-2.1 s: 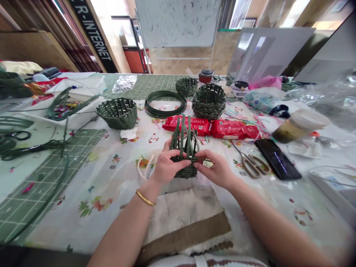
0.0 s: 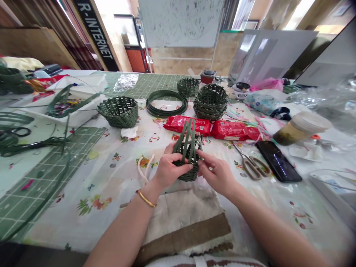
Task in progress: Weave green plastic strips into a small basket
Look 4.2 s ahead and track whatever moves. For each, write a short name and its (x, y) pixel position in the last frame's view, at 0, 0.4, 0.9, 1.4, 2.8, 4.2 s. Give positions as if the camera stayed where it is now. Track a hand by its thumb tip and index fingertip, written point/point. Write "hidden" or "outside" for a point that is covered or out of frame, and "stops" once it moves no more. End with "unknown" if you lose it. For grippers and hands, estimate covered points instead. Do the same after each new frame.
left hand: (191, 165)/(188, 164) (191, 164)/(187, 163) (192, 164)/(188, 164) (190, 161)/(186, 162) (187, 172)/(185, 171) (179, 166)/(178, 165)
right hand: (199, 163)/(192, 156) (196, 164)/(195, 163) (199, 164)/(196, 163) (199, 166)/(196, 162) (194, 174)/(194, 175) (193, 165)/(192, 165)

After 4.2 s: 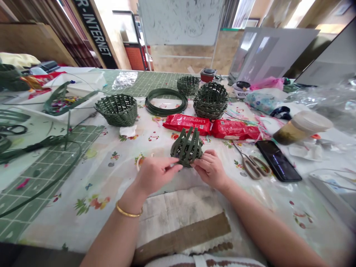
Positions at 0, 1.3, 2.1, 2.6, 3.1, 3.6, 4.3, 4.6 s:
left hand: (179, 166)/(178, 164) (185, 161)/(187, 159) (188, 161)/(189, 159) (188, 161)/(189, 160) (189, 161)/(190, 162) (189, 161)/(191, 161) (189, 161)/(190, 160) (189, 160)/(189, 159)
right hand: (193, 164)/(192, 165) (193, 162)/(192, 164) (201, 162)/(204, 160) (200, 162)/(200, 159) (201, 156)/(201, 153) (198, 154)/(203, 158) (202, 156)/(201, 155) (204, 156)/(203, 158)

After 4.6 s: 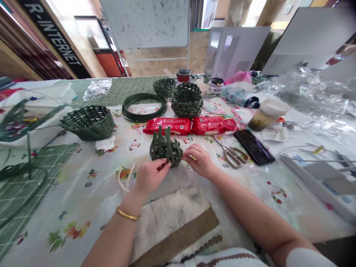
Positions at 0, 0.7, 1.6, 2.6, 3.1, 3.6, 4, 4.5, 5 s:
left hand: (169, 164)/(170, 162) (164, 160)/(164, 158) (165, 160)/(166, 157) (151, 161)/(146, 149) (168, 161)/(155, 142) unknown
right hand: (183, 157)/(183, 158) (181, 157)/(179, 155) (181, 156)/(182, 151) (175, 160)/(173, 157) (175, 160)/(173, 157) (178, 157)/(177, 146) (180, 154)/(178, 151) (179, 155)/(178, 156) (178, 158)/(176, 157)

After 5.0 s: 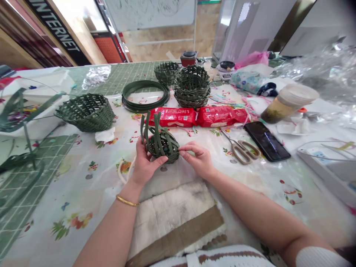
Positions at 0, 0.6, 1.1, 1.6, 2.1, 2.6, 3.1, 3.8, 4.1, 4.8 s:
unfinished green woven basket: (162, 144) (160, 145) (159, 142) (157, 148) (156, 148) (157, 151) (157, 153) (159, 149) stops
left hand: (167, 158)/(148, 135) (169, 161)/(143, 134) (162, 162)/(163, 155) (160, 160)/(148, 138) (161, 161)/(145, 142) (161, 159)/(147, 144) (139, 154)/(136, 152) (163, 151)/(158, 146) (155, 146)/(156, 144) (162, 149)/(161, 155)
right hand: (181, 153)/(178, 151) (181, 153)/(180, 153) (184, 150)/(182, 147) (175, 161)/(175, 142) (177, 158)/(175, 141) (177, 159)/(175, 143) (215, 144)/(215, 143) (233, 157)/(231, 148) (233, 160)/(233, 153) (236, 160)/(237, 151)

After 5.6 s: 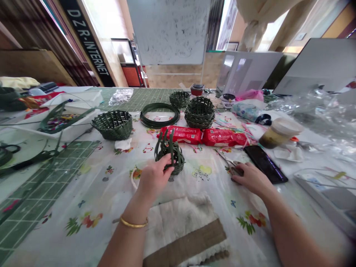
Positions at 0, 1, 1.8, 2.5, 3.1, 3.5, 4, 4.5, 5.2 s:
unfinished green woven basket: (170, 156) (170, 159) (171, 162) (175, 168) (174, 168) (172, 168) (173, 169) stops
beige-handled metal scissors: (231, 165) (233, 167) (231, 165) (201, 182) (197, 183) (215, 179) (236, 184) stops
left hand: (170, 167)/(172, 155) (168, 159)/(166, 155) (170, 160)/(168, 158) (180, 167)/(179, 164) (181, 169)/(181, 165) (171, 164)/(174, 158) (175, 170)/(183, 165) (177, 171)/(186, 166) (178, 173)/(187, 168)
right hand: (234, 175)/(235, 170) (238, 178)/(237, 172) (229, 180)/(224, 160) (197, 194)/(195, 168) (193, 191)/(192, 170) (205, 185)/(206, 162) (230, 194)/(217, 178) (229, 194)/(216, 180) (234, 197)/(216, 181)

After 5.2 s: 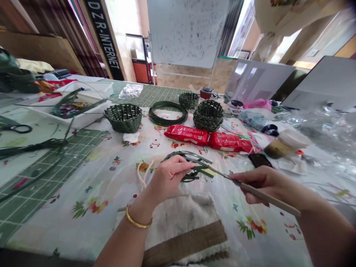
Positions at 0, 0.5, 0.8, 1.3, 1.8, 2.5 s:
unfinished green woven basket: (184, 167) (183, 166) (179, 162) (181, 160) (176, 163) (182, 175)
beige-handled metal scissors: (248, 188) (248, 188) (240, 169) (236, 171) (231, 173) (231, 173)
left hand: (190, 169)/(199, 166) (190, 168)/(197, 165) (181, 157)/(182, 154) (183, 159)/(185, 157) (168, 157)/(166, 155) (164, 154)/(181, 161)
right hand: (244, 198)/(224, 181) (242, 198)/(226, 183) (232, 169)/(231, 162) (212, 165)/(208, 163) (183, 166)/(183, 165) (210, 196)/(204, 200)

